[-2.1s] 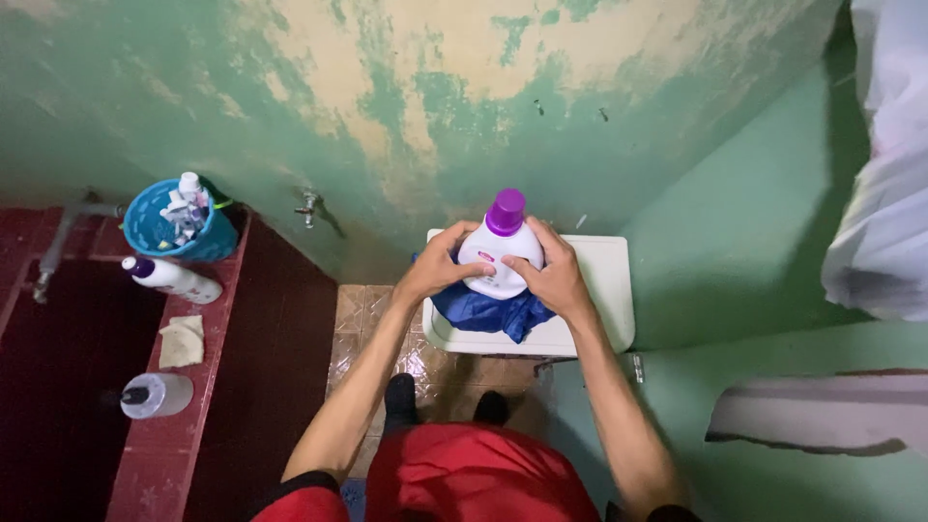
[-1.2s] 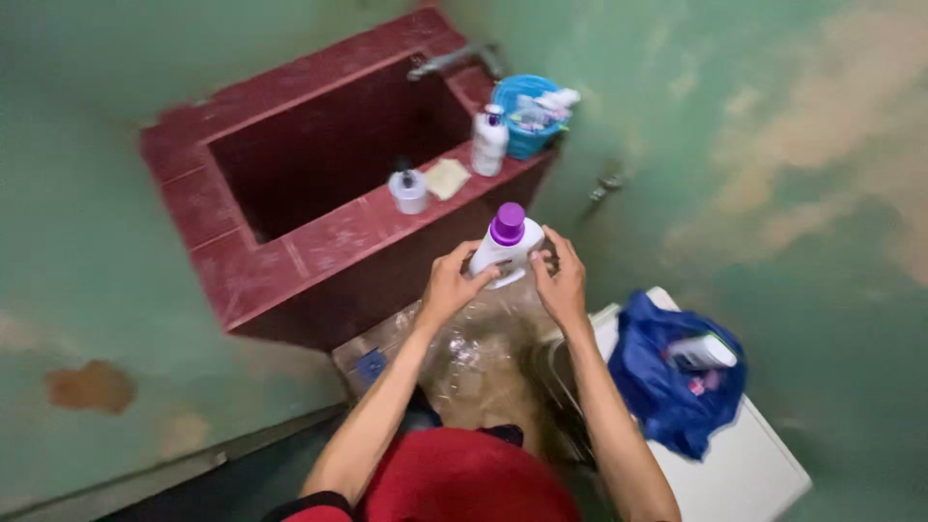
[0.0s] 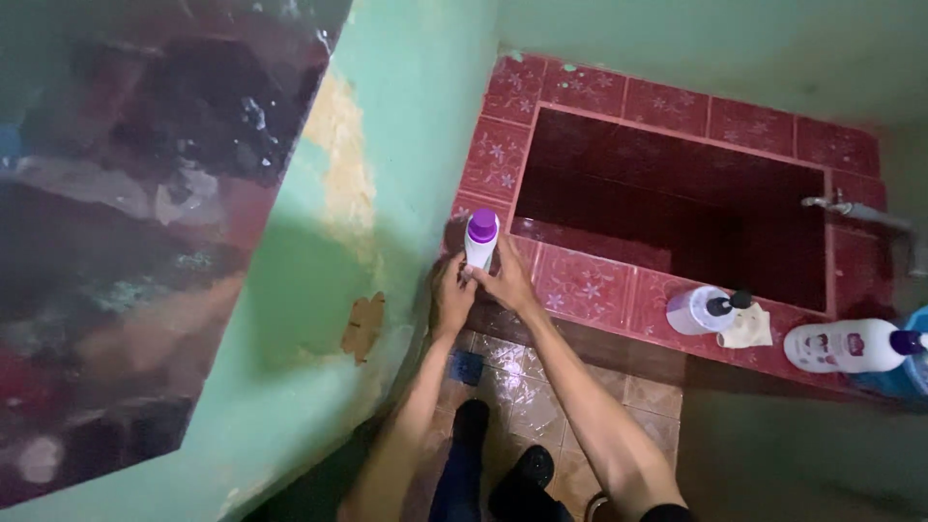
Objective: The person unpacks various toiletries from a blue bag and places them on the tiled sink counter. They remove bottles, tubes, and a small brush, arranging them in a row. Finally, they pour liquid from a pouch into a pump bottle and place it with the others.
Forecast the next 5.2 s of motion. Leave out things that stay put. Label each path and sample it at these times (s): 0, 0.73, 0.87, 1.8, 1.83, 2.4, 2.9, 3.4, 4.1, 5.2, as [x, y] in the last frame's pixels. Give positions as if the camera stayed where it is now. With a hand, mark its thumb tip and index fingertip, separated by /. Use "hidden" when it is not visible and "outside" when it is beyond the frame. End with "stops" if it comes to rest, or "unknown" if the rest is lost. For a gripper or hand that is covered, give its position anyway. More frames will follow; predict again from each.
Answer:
slim white bottle: outside outside outside outside outside outside outside outside outside [721, 443]
left hand: [472, 273]/[465, 250] [532, 348]/[519, 304] [564, 362]/[555, 314] outside outside outside outside outside outside [697, 455]/[726, 416]
right hand: [468, 269]/[487, 225] [542, 299]/[566, 264] [579, 332]/[608, 296] outside outside outside outside outside outside [702, 451]/[724, 452]

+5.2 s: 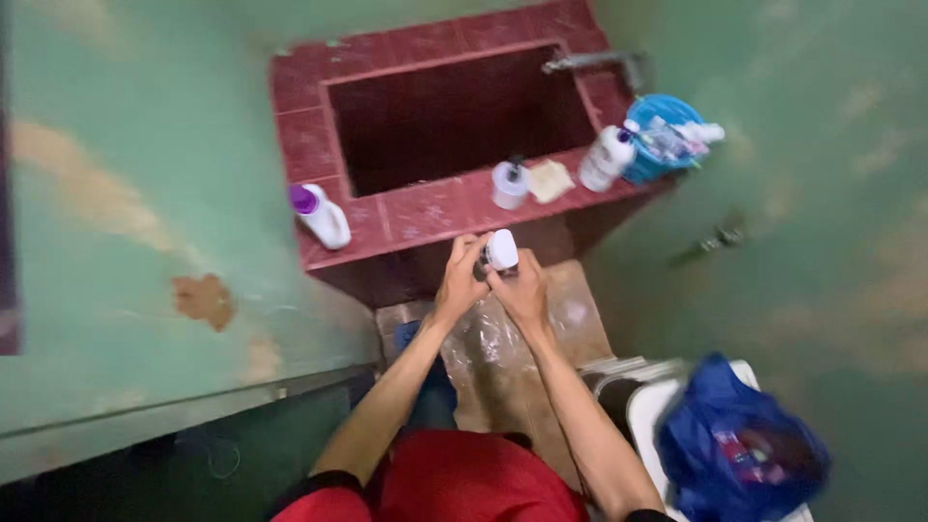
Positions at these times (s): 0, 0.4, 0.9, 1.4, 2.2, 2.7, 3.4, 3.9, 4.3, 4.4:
slim white bottle: [499, 252] [380, 213] [358, 207] [363, 199] stops
tall pink bottle: [764, 451] [764, 451] [764, 451] [764, 451] [764, 451] [764, 451] [738, 425] [722, 409] stops
blue bag: [737, 442] [737, 442] [737, 442] [737, 442] [737, 442] [805, 450] [768, 434] [738, 426] stops
left hand: [492, 271]/[488, 232] [365, 238]/[363, 215] [352, 213]/[344, 210] [398, 247]/[390, 235] [706, 343]/[711, 305] [796, 421]/[816, 407] [730, 410]/[751, 392] [708, 388]/[725, 370] [716, 394]/[735, 377] [714, 394]/[732, 378]
right hand: [488, 265]/[503, 257] [367, 226]/[382, 219] [356, 223]/[359, 207] [398, 229]/[408, 202] [732, 365]/[768, 354] [843, 465]/[869, 460] [837, 457]/[854, 460] [707, 418]/[724, 420] [699, 420]/[733, 417] [699, 417]/[735, 417]

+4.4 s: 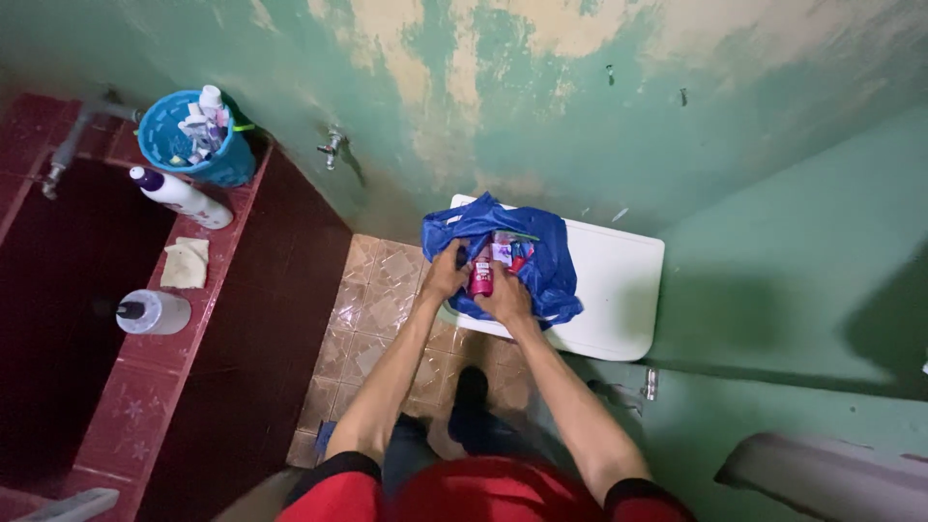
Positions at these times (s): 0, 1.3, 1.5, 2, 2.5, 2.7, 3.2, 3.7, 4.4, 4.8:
tall pink bottle: [481, 274] [449, 258] [401, 257] [293, 293] [158, 348] [112, 395] [56, 504] [56, 505] [81, 480] [81, 480]
left hand: [470, 267]/[467, 242] [440, 291]/[428, 253] [373, 293]/[354, 261] [272, 301]/[246, 275] [160, 376]/[126, 362] [116, 424]/[77, 419] outside outside [108, 479]/[76, 473] [254, 364]/[233, 339]
right hand: [476, 296]/[492, 266] [458, 251]/[478, 219] [452, 238]/[452, 227] [323, 311]/[319, 277] [159, 376]/[127, 345] [102, 433]/[79, 403] outside/[20, 509] outside/[14, 514] [121, 448]/[99, 418] [299, 340]/[294, 315]

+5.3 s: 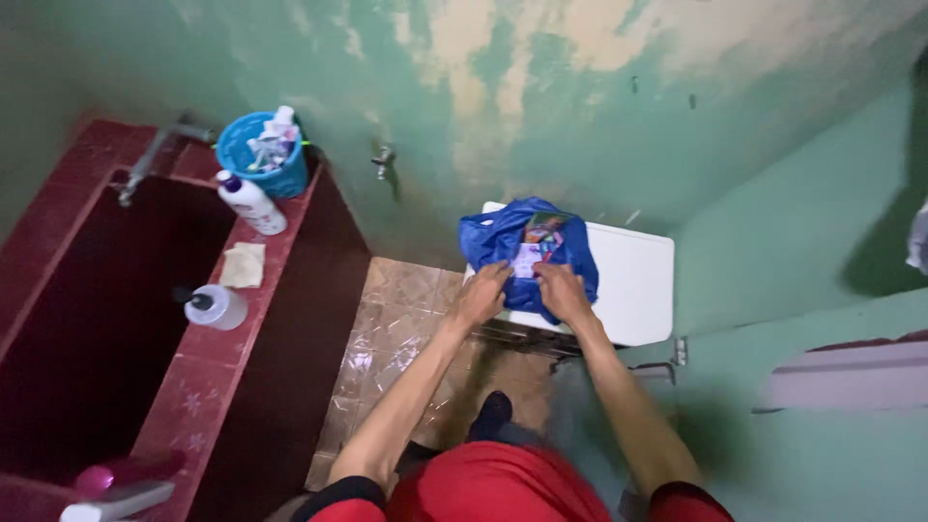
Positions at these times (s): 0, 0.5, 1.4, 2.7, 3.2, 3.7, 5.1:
green refill pouch: [544, 228] [544, 228] [541, 223] [223, 293] [166, 407] [131, 435] [129, 414]
blue bag: [529, 257] [529, 256] [525, 252] [460, 292] stops
left hand: [499, 294]/[507, 267] [504, 282]/[493, 261] [514, 254]/[506, 244] [241, 310]/[226, 317] [182, 426]/[150, 428] [169, 442]/[147, 442] [391, 265]/[381, 243]
right hand: [541, 279]/[534, 269] [553, 290]/[560, 273] [557, 226]/[555, 222] [253, 328]/[239, 284] [205, 415]/[195, 409] [171, 435]/[123, 430] [455, 241]/[453, 225]

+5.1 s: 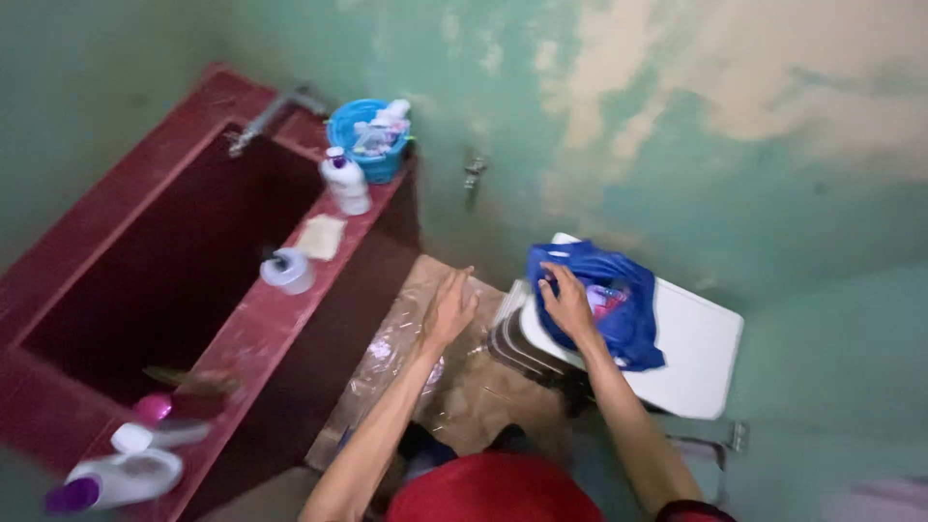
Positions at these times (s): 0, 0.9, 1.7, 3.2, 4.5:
small red bottle: [610, 303] [590, 289] [582, 255] [170, 365] [207, 336]
blue bag: [599, 302] [579, 284] [593, 296] stops
left hand: [475, 295]/[470, 269] [588, 305]/[581, 275] [581, 271]/[571, 244] [234, 364]/[210, 368] [455, 273]/[431, 232]
right hand: [542, 284]/[544, 267] [601, 324]/[606, 299] [568, 278]/[582, 261] [210, 368]/[209, 358] [486, 267]/[501, 236]

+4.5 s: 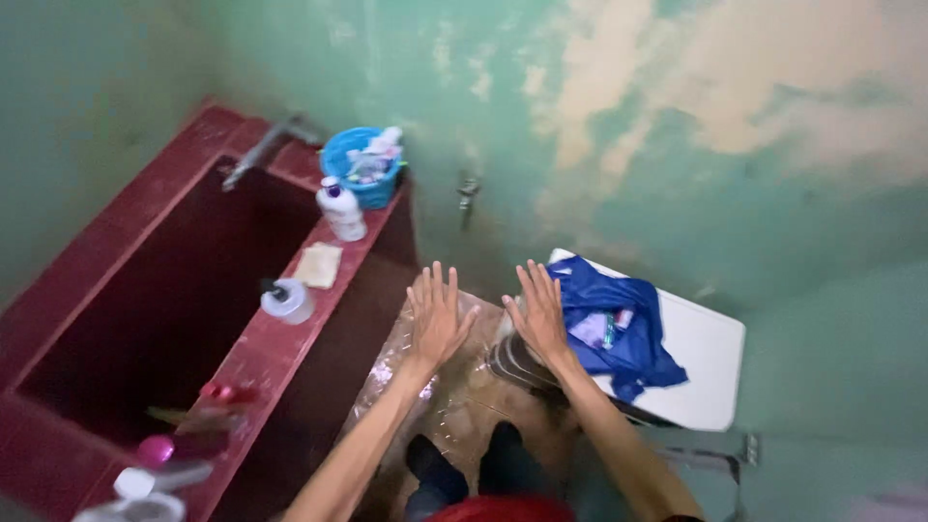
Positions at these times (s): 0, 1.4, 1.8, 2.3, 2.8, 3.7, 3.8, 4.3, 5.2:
small white bottle: hidden [648, 280] [648, 280] [648, 280] [648, 280] [625, 287] [628, 283] [679, 256] [438, 270]
blue bag: [612, 328] [606, 295] [616, 301] [620, 303] [606, 308] [602, 302] stops
left hand: [477, 309]/[451, 268] [583, 298]/[607, 257] [598, 300]/[607, 263] [613, 284]/[619, 270] [596, 269]/[605, 258] [579, 288]/[595, 267] [574, 283]/[588, 267] [629, 295]/[628, 267] [440, 288]/[425, 263]
right hand: [507, 302]/[522, 269] [627, 326]/[636, 281] [653, 341]/[663, 311] [646, 311]/[647, 302] [621, 320]/[627, 292] [591, 308]/[600, 286] [593, 307]/[604, 284] [628, 278]/[648, 259] [442, 285]/[440, 253]

